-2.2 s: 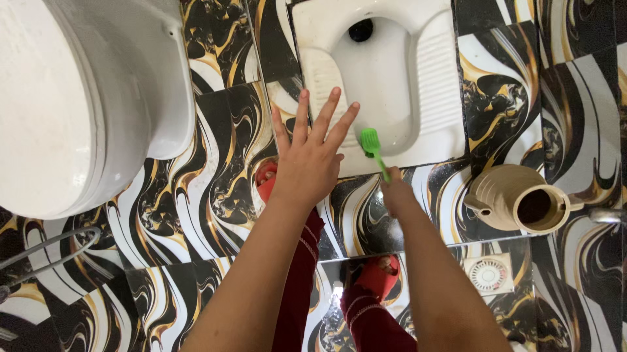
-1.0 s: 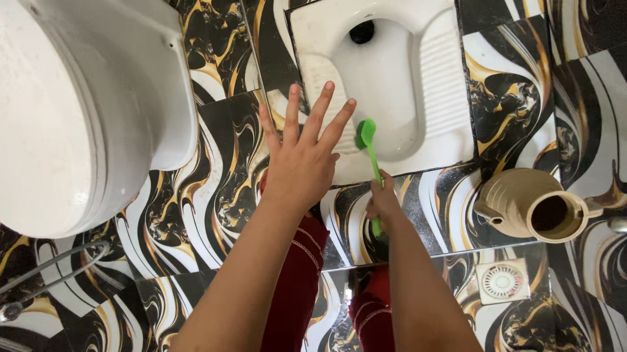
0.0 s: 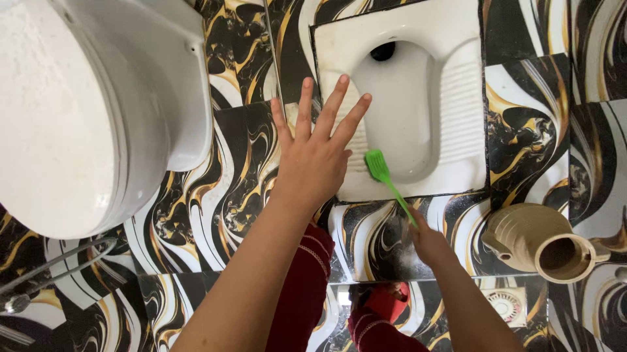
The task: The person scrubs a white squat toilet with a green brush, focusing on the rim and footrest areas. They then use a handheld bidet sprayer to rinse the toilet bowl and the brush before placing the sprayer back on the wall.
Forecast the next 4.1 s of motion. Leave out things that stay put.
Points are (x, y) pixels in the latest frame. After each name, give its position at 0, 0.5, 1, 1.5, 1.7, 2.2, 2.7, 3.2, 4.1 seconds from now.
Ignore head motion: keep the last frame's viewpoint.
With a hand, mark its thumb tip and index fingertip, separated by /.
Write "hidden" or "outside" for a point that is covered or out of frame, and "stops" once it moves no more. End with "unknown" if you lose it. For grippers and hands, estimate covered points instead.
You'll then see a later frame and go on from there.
green toilet brush: (391, 187) (358, 155) (359, 134) (387, 127) (361, 129) (380, 103) (367, 100) (352, 155) (407, 81)
left hand: (344, 152)/(366, 99) (339, 138)/(355, 84) (339, 137)/(357, 81) (338, 142)/(346, 82) (339, 138)/(347, 79) (330, 136)/(335, 81) (326, 134)/(328, 75) (325, 130)/(322, 70) (335, 132)/(336, 71)
right hand: (408, 229)/(409, 207) (376, 189)/(372, 167) (381, 162)/(371, 142) (432, 150)/(413, 135) (395, 150)/(379, 134) (420, 126)/(406, 109) (406, 116)/(390, 104) (362, 186)/(361, 162) (421, 123)/(422, 99)

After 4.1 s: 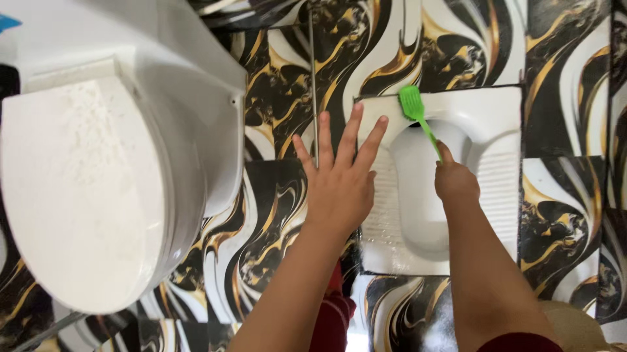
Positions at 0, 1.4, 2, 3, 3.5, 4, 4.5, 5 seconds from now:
green toilet brush: (425, 126) (378, 116) (449, 119) (393, 138) (403, 179) (403, 163) (386, 151) (397, 155)
left hand: (370, 176)/(382, 121) (381, 175)/(397, 122) (378, 179)/(392, 127) (377, 183)/(392, 130) (382, 180)/(392, 131) (381, 184)/(392, 134) (381, 189)/(394, 138) (380, 192)/(396, 140)
right hand: (437, 167)/(438, 145) (398, 152)/(396, 131) (447, 156)/(458, 134) (403, 175)/(406, 154) (408, 213)/(414, 195) (422, 202)/(418, 179) (399, 178)/(393, 158) (410, 186)/(411, 166)

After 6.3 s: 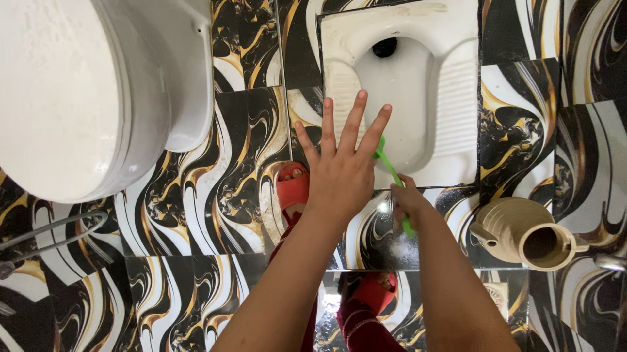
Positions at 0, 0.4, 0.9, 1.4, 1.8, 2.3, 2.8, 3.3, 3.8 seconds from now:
green toilet brush: (390, 170) (428, 161) (429, 167) (394, 168) (430, 165) (429, 161) (413, 163) (426, 153) (395, 146)
left hand: (367, 154)/(387, 109) (367, 163)/(394, 116) (363, 160)/(388, 113) (368, 170)/(398, 125) (366, 173)/(397, 128) (364, 170)/(398, 126) (365, 168)/(394, 122) (361, 161)/(388, 116) (361, 142)/(395, 105)
right hand: (391, 187)/(397, 179) (430, 193)/(427, 174) (441, 194)/(436, 178) (399, 192)/(404, 176) (433, 189)/(434, 170) (444, 184)/(439, 171) (417, 173)/(415, 163) (424, 179)/(429, 160) (399, 161)/(403, 153)

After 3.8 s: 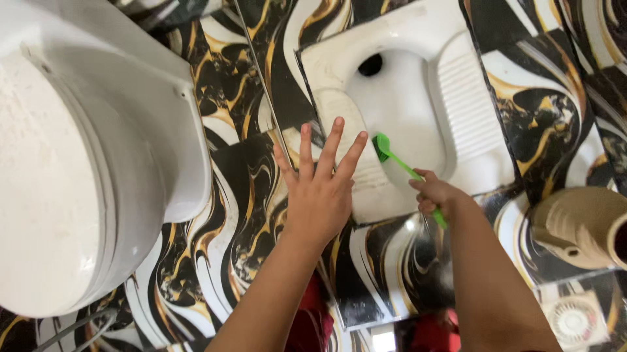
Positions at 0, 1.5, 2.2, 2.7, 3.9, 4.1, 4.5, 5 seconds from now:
green toilet brush: (403, 165) (371, 131) (385, 125) (378, 122) (416, 125) (398, 145) (407, 161) (404, 161)
left hand: (349, 176)/(365, 131) (342, 120)/(361, 91) (341, 131)/(363, 94) (345, 129)/(366, 93) (356, 128)/(380, 92) (358, 125)/(383, 89) stops
right hand: (411, 179)/(415, 170) (383, 147)/(384, 136) (402, 140)/(400, 126) (390, 138)/(391, 125) (429, 148)/(425, 129) (416, 160)/(412, 146) (427, 175)/(423, 162) (416, 171)/(414, 164)

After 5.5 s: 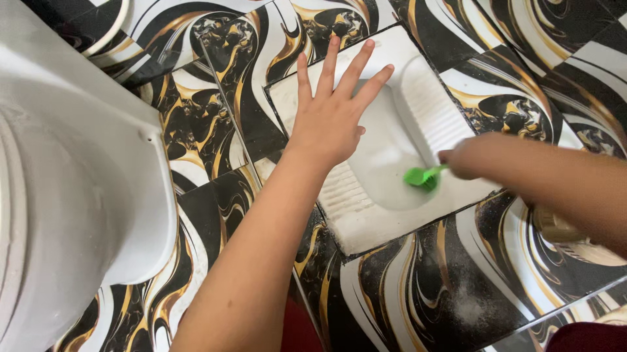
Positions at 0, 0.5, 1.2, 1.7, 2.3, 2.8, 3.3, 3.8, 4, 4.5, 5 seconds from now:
green toilet brush: (432, 172) (410, 138) (379, 99) (394, 102) (371, 143) (386, 146) (374, 141) (365, 98) (395, 98) (355, 122) (363, 100)
left hand: (356, 132)/(391, 69) (354, 133)/(380, 68) (328, 121)/(350, 44) (328, 119)/(348, 42) (334, 111)/(356, 32) (319, 100)/(330, 17) (313, 100)/(325, 14) (314, 112)/(324, 30) (311, 115)/(319, 33) (312, 112)/(321, 29) (311, 109)/(327, 28)
right hand: (457, 164)/(437, 157) (428, 184)/(415, 144) (383, 116)/(387, 102) (411, 127)/(399, 101) (390, 160)/(388, 144) (405, 165)/(404, 148) (386, 153)/(385, 147) (379, 103)/(381, 112) (405, 98)/(404, 104) (361, 132)/(366, 126) (371, 114)/(375, 104)

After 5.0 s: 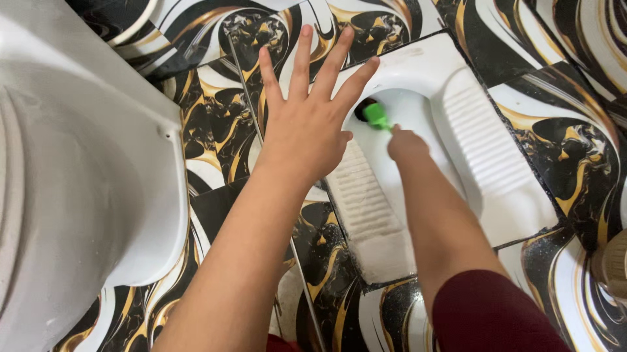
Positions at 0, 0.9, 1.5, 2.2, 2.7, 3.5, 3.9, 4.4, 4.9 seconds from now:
green toilet brush: (384, 124) (379, 124) (387, 149) (412, 202) (433, 205) (402, 170) (358, 178) (352, 193) (364, 230)
left hand: (344, 137)/(375, 62) (341, 139)/(374, 70) (347, 134)/(384, 67) (367, 142)/(398, 70) (367, 144)/(398, 75) (359, 146)/(384, 79) (350, 149)/(370, 80) (319, 227)/(323, 164) (316, 262)/(314, 214)
right hand: (392, 139)/(396, 129) (403, 138)/(408, 127) (401, 168)/(409, 162) (439, 225)/(441, 215) (456, 232)/(456, 219) (434, 201)/(431, 181) (374, 204)/(378, 197) (376, 230)/(379, 214) (390, 268)/(391, 256)

